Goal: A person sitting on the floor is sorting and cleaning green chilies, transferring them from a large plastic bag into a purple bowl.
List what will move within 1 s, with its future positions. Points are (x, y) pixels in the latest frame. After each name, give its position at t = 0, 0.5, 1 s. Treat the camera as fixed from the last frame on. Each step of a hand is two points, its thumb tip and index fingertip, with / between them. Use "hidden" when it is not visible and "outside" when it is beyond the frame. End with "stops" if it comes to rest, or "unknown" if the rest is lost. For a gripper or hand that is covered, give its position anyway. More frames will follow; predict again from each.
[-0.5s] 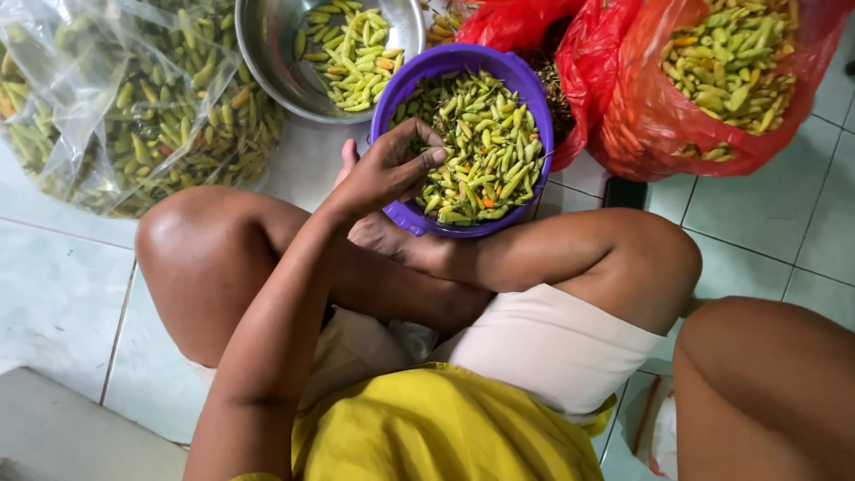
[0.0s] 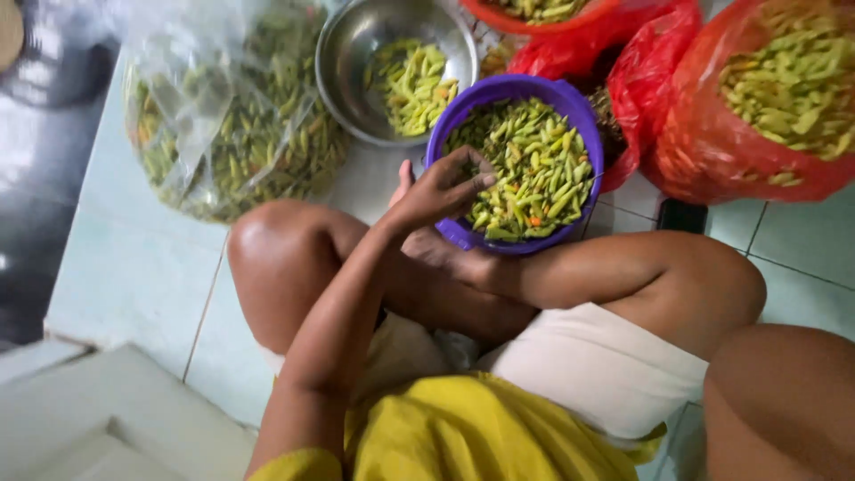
left hand: (489, 183)/(487, 175) (472, 161)/(470, 154) (474, 174)/(466, 161)

